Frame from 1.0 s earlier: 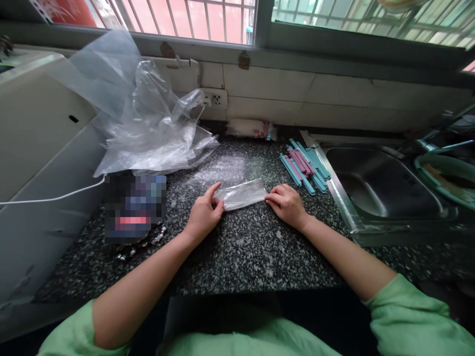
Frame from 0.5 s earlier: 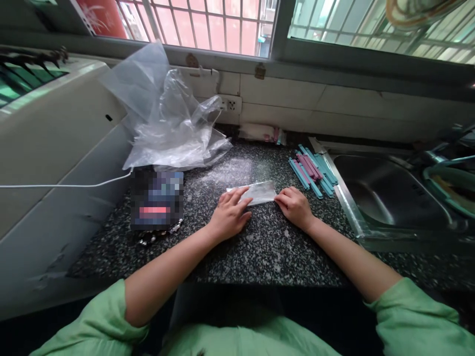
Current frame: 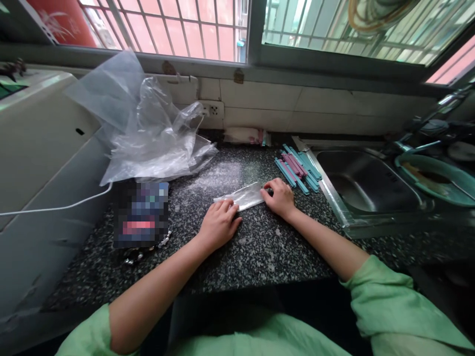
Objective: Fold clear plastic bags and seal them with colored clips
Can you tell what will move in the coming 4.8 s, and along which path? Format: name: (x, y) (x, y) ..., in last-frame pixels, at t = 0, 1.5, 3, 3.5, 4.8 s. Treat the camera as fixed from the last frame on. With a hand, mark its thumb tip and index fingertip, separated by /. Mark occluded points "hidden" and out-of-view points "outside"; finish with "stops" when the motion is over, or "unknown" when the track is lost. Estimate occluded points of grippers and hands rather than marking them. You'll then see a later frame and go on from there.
small folded clear plastic bag: (243, 197) (243, 214) (243, 228) (242, 213) (243, 234)
left hand: (239, 218)/(239, 208) (249, 199)/(242, 195) (252, 200)/(247, 199) (247, 195)/(246, 202) (255, 202)/(252, 205)
right hand: (262, 191)/(265, 189) (258, 192)/(259, 193) (254, 200)/(254, 202) (250, 205)/(254, 208) (254, 200)/(258, 203)

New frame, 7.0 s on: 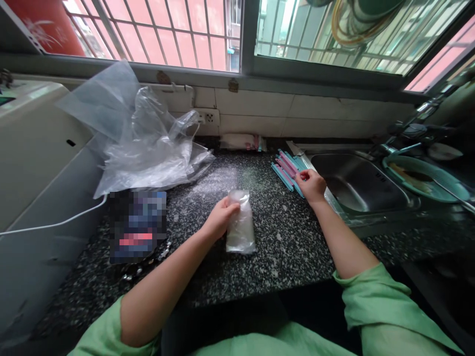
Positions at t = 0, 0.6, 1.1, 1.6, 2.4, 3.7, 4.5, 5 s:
small folded clear plastic bag: (240, 222) (242, 226) (240, 221) (234, 223) (227, 232) (230, 232) (230, 229) (231, 228)
pink sealing clip: (292, 166) (244, 200) (240, 200) (244, 199) (242, 202) (243, 203) (245, 199) (261, 195)
left hand: (244, 206)/(241, 203) (246, 208)/(244, 206) (244, 197)/(242, 201) (240, 208)/(239, 203) (230, 192)/(233, 205) (230, 194)/(232, 206) (227, 192)/(229, 205) (226, 193)/(226, 205)
right hand: (297, 174)/(298, 175) (259, 205)/(262, 205) (255, 207)/(256, 201) (260, 203)/(259, 202) (258, 206)/(258, 205) (259, 207)/(258, 207) (261, 203)/(259, 202) (264, 199)/(263, 194)

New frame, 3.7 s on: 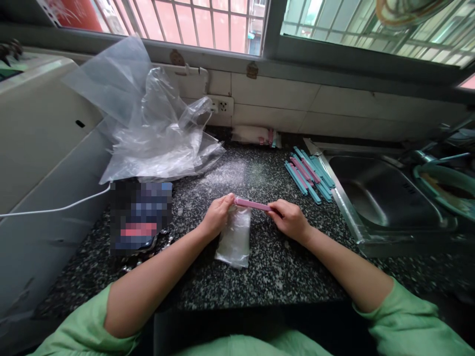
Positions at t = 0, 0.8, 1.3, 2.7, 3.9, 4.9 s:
small folded clear plastic bag: (235, 235) (235, 233) (237, 231) (236, 231) (242, 228) (240, 232)
pink sealing clip: (252, 205) (255, 201) (273, 199) (276, 199) (279, 202) (271, 210)
left hand: (239, 194)/(239, 207) (236, 192)/(236, 205) (234, 192)/(233, 205) (234, 193)/(231, 208) (251, 212)/(249, 209) (250, 208)/(248, 210)
right hand: (269, 210)/(267, 211) (271, 207)/(269, 205) (275, 203)/(274, 197) (278, 202)/(276, 196) (273, 205)/(274, 200) (265, 214)/(265, 209)

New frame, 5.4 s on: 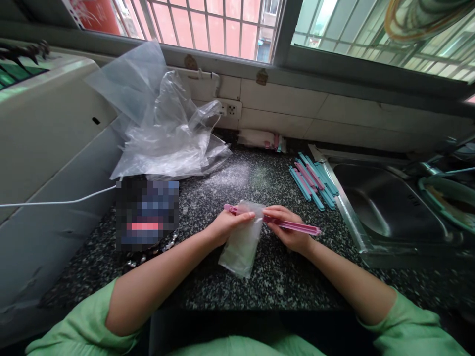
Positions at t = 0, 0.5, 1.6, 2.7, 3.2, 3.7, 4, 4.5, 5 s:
small folded clear plastic bag: (243, 239) (244, 235) (244, 239) (247, 237) (250, 240) (250, 239) (255, 225) (249, 237) (252, 224)
pink sealing clip: (272, 220) (273, 214) (257, 205) (255, 206) (256, 210) (257, 210) (263, 201) (256, 208) (253, 200)
left hand: (258, 215)/(254, 216) (252, 207)/(249, 212) (254, 208)/(251, 214) (253, 205)/(250, 209) (252, 204)/(249, 210) (251, 204)/(250, 211) (257, 217)/(254, 222) (256, 213)/(255, 211) (250, 204)/(250, 201)
right hand: (269, 222)/(262, 214) (270, 218)/(265, 208) (271, 218)/(264, 213) (269, 219)/(262, 213) (267, 216)/(268, 218) (268, 216)/(269, 220) (275, 209)/(275, 213) (270, 215)/(270, 215) (268, 214)/(270, 207)

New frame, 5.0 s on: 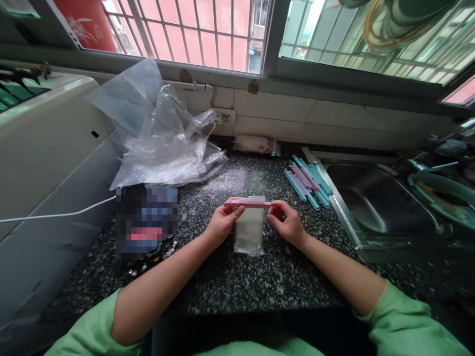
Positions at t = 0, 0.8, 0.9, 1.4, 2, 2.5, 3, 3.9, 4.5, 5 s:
small folded clear plastic bag: (249, 226) (251, 187) (254, 174) (254, 148) (252, 143) stops
pink sealing clip: (249, 203) (255, 169) (262, 161) (268, 145) stops
crinkled clear plastic bag: (173, 119) (173, 119) (173, 119) (173, 119) (173, 119) (173, 119) (170, 131) (210, 154) (267, 201) (251, 247)
left hand: (247, 207)/(247, 204) (252, 185)/(252, 182) (250, 177)/(249, 175) (245, 153)/(240, 148) (244, 146)/(236, 135) (245, 161)/(247, 152) (148, 147)/(148, 143) (198, 170)/(197, 165) (258, 211)/(264, 205) (234, 258)/(239, 255)
right hand: (265, 216)/(267, 210) (267, 179)/(266, 179) (268, 172)/(268, 173) (268, 155)/(270, 157) (266, 148)/(270, 151) (259, 152)/(259, 153) (191, 144)/(190, 138) (261, 174)/(258, 175) (301, 238)/(294, 238) (295, 313)/(289, 319)

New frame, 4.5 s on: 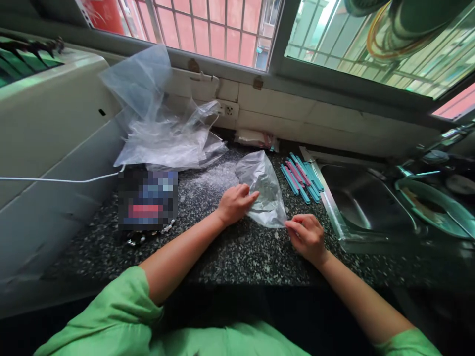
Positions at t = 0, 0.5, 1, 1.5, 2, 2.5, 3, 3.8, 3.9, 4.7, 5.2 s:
crinkled clear plastic bag: (261, 188) (243, 224) (227, 247) (228, 238) (239, 228) (239, 224) (239, 231) (226, 222) (228, 218) (217, 213) (216, 214)
left hand: (253, 197)/(258, 193) (226, 236)/(231, 235) (205, 250)/(212, 250) (203, 246)/(208, 246) (213, 228)/(219, 220) (208, 225)/(211, 218) (210, 254)/(225, 252) (224, 230)/(223, 227) (220, 221)/(220, 225) (202, 208)/(199, 213) (197, 236)/(188, 211)
right hand: (290, 224)/(283, 223) (278, 283)/(271, 288) (256, 213)/(254, 214) (256, 221)/(255, 212) (264, 218)/(261, 211) (268, 220)/(266, 214) (280, 233)/(275, 231) (271, 221)/(272, 227) (268, 211)/(267, 213) (255, 213)/(258, 216) (254, 211)/(260, 216)

